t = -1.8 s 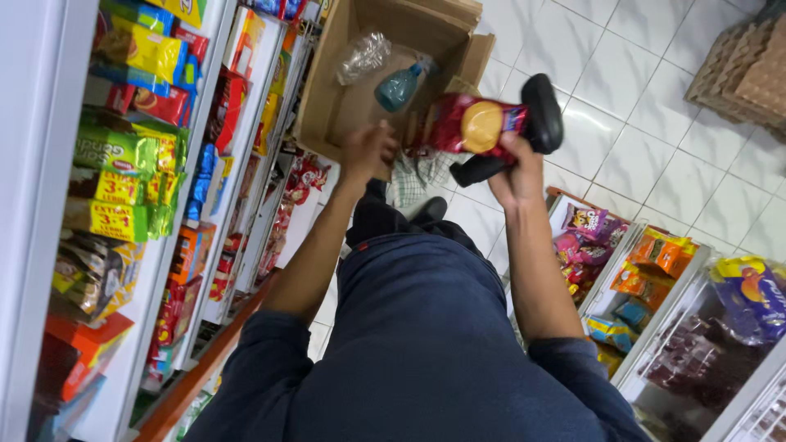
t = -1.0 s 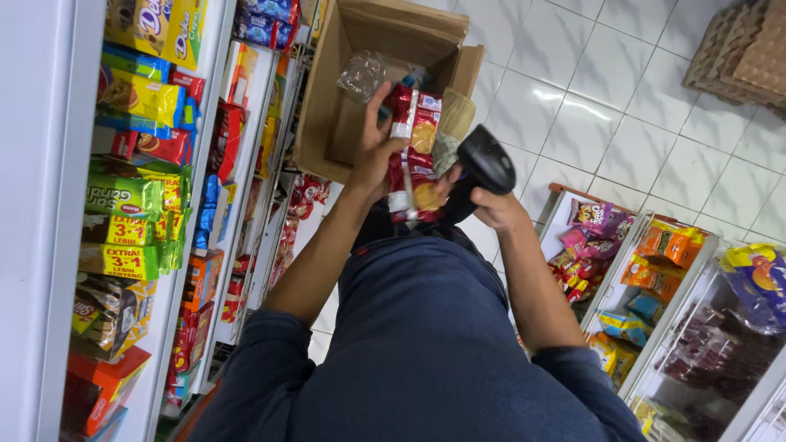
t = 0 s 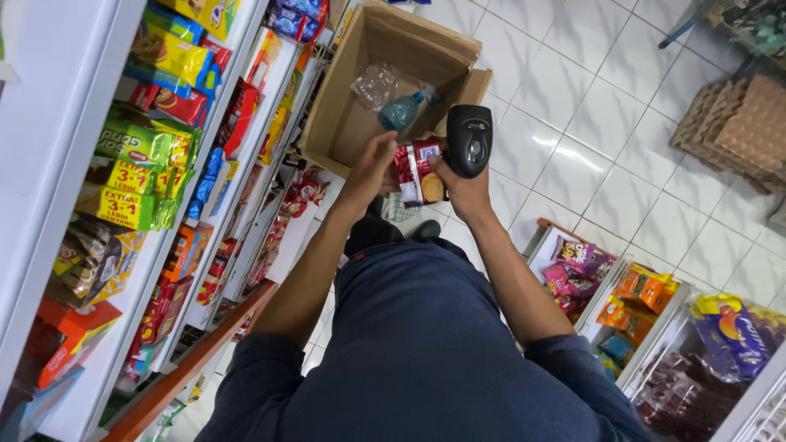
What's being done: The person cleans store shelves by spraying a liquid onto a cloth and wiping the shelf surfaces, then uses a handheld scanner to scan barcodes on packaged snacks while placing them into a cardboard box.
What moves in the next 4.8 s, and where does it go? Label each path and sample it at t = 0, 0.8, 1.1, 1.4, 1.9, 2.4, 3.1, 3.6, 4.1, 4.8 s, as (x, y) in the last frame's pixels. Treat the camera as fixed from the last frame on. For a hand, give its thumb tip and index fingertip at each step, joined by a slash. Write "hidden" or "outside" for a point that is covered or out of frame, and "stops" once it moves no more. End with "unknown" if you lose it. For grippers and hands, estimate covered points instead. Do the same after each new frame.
black handheld barcode scanner: (468, 140) (454, 123) (457, 148) (429, 161) (448, 161) (444, 173) (460, 152) (475, 172) (481, 182) (479, 156)
strip of red biscuit packets: (419, 171) (398, 132) (398, 114) (400, 124) (391, 139) (388, 158) (411, 165) (402, 146) (420, 152) (436, 156)
left hand: (391, 145)/(395, 134) (377, 127)/(377, 100) (379, 119)/(379, 100) (384, 127)/(388, 116) (379, 135)/(379, 125) (375, 148)/(376, 137) (412, 157)/(416, 146) (388, 140)/(392, 130) (421, 166)/(418, 163) (420, 178)/(406, 146)
right hand: (429, 160)/(436, 147) (416, 143)/(425, 137) (426, 165)/(433, 170) (405, 183)/(409, 184) (425, 177)/(429, 175) (436, 186)/(443, 174) (426, 167)/(431, 165) (452, 185)/(457, 180) (459, 194)/(466, 191) (447, 173)/(460, 157)

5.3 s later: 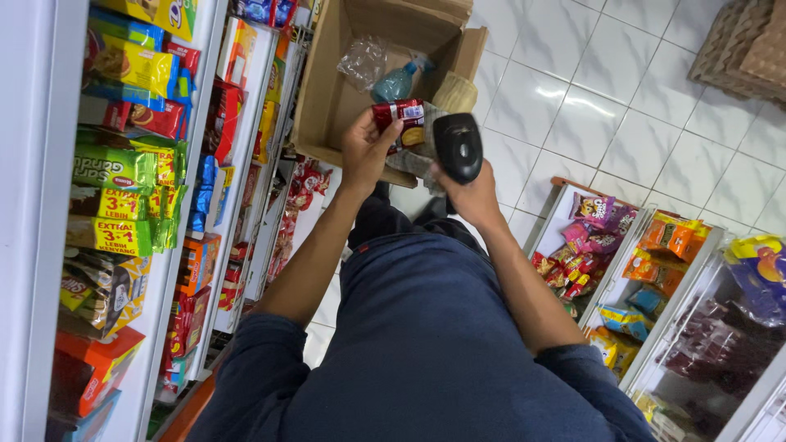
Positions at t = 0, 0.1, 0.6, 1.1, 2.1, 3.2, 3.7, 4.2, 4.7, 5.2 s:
black handheld barcode scanner: (457, 147) (444, 155) (449, 151) (460, 126) (474, 132) (477, 123) (467, 124) (464, 131) (441, 149) (463, 149)
strip of red biscuit packets: (400, 123) (399, 120) (399, 119) (397, 117) (410, 137) (417, 129) (416, 133) (410, 136) (401, 110) (412, 125)
left hand: (399, 122)/(398, 111) (398, 122)/(397, 111) (393, 119)/(399, 115) (401, 143)/(404, 132) (399, 139)/(397, 125) (408, 153)/(395, 132) (415, 171)/(411, 165) (402, 136)/(402, 117) stops
right hand: (432, 172)/(440, 166) (423, 181)/(431, 172) (423, 169)/(427, 166) (450, 125)/(444, 131) (444, 146)/(451, 133) (449, 135)/(455, 129) (443, 131)/(447, 127) (430, 151)/(440, 134) (422, 173)/(426, 170) (438, 166)/(439, 160)

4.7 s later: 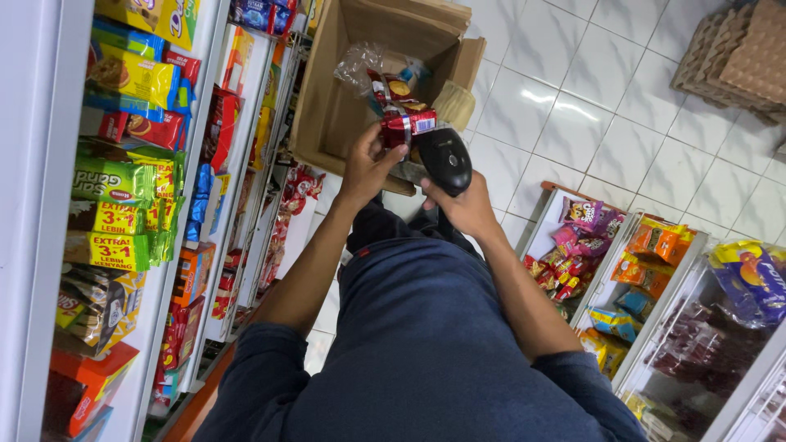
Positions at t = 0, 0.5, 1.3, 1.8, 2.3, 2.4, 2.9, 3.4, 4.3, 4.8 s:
black handheld barcode scanner: (445, 161) (465, 160) (465, 163) (462, 149) (482, 145) (487, 144) (493, 150) (498, 155) (472, 153) (466, 170)
strip of red biscuit packets: (404, 120) (414, 135) (403, 126) (416, 137) (447, 141) (449, 146) (430, 152) (410, 125) (411, 144) (421, 127)
left hand: (405, 148)/(400, 124) (409, 149)/(399, 124) (413, 147)/(401, 133) (414, 156)/(404, 139) (429, 175)/(440, 166) (431, 180)/(440, 162) (427, 154)/(428, 137) (417, 145)/(407, 125) (409, 151)/(405, 139) (421, 154)/(416, 132)
right hand: (426, 185)/(429, 182) (441, 177)/(441, 171) (432, 176)/(444, 172) (444, 167)/(452, 159) (473, 152)/(461, 146) (470, 157)/(464, 146) (459, 162)/(470, 146) (454, 172)/(466, 156) (454, 170)/(463, 167) (448, 191)/(448, 191)

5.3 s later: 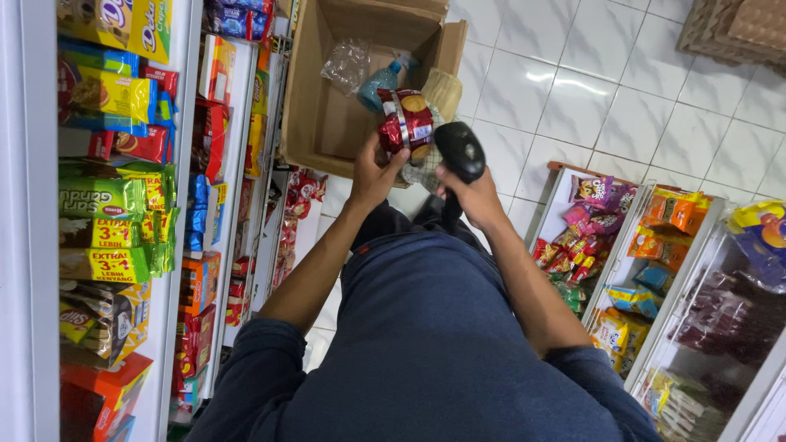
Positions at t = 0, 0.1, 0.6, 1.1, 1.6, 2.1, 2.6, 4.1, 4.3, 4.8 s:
black handheld barcode scanner: (459, 153) (472, 149) (480, 135) (472, 142) (445, 157) (457, 143) (464, 142) (455, 150) (450, 137) (456, 132)
strip of red biscuit packets: (405, 123) (410, 121) (434, 144) (422, 152) (395, 124) (385, 126) (378, 126) (388, 130) (373, 133) (395, 148)
left hand: (407, 151)/(399, 128) (409, 155)/(397, 127) (412, 172)/(421, 156) (407, 148)/(389, 116) (398, 142)/(372, 105) (388, 136)/(366, 105) (385, 126)/(363, 103) (360, 112)/(377, 109) (346, 120)/(360, 117) (381, 149)/(380, 140)
right hand: (437, 170)/(438, 165) (450, 157)/(449, 152) (458, 146)/(457, 136) (435, 161)/(446, 141) (420, 179)/(426, 181) (432, 160)/(447, 155) (435, 155)/(441, 154) (427, 168)/(436, 158) (437, 156)/(452, 143) (444, 154)/(458, 139)

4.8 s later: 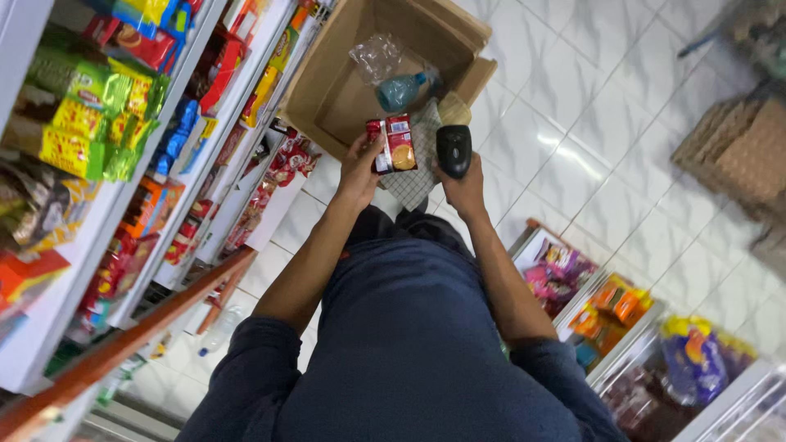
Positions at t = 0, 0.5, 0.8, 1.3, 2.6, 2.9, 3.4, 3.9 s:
black handheld barcode scanner: (453, 151) (444, 145) (394, 125) (212, 68) outside outside outside outside
strip of red biscuit packets: (392, 144) (381, 145) (339, 163) (72, 142) outside outside hidden hidden
left hand: (379, 141)/(381, 133) (390, 167)/(361, 141) (334, 202)/(326, 188) (172, 205)/(102, 215) outside outside unknown
right hand: (435, 167)/(453, 159) (430, 163)/(424, 141) (386, 149)/(378, 114) (180, 148)/(166, 22) outside outside outside outside

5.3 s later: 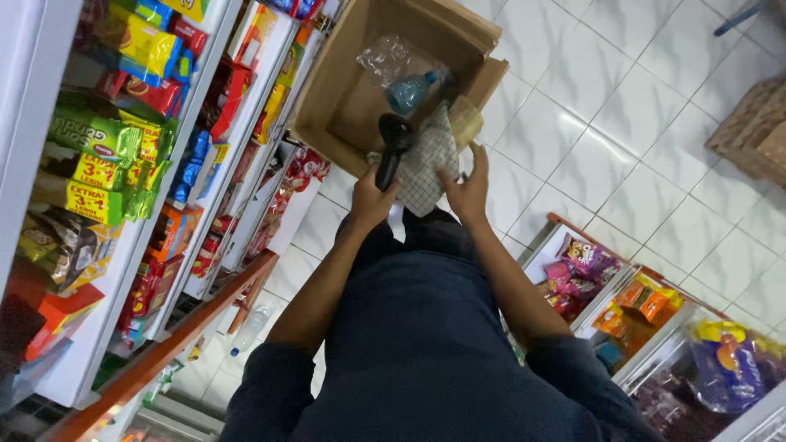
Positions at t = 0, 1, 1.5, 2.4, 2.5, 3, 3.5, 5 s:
black handheld barcode scanner: (393, 141) (564, 312) outside outside outside outside outside outside
left hand: (399, 182)/(390, 173) (514, 327)/(542, 313) outside outside outside outside outside outside
right hand: (438, 169)/(465, 143) (536, 300)/(562, 288) outside outside outside outside outside outside

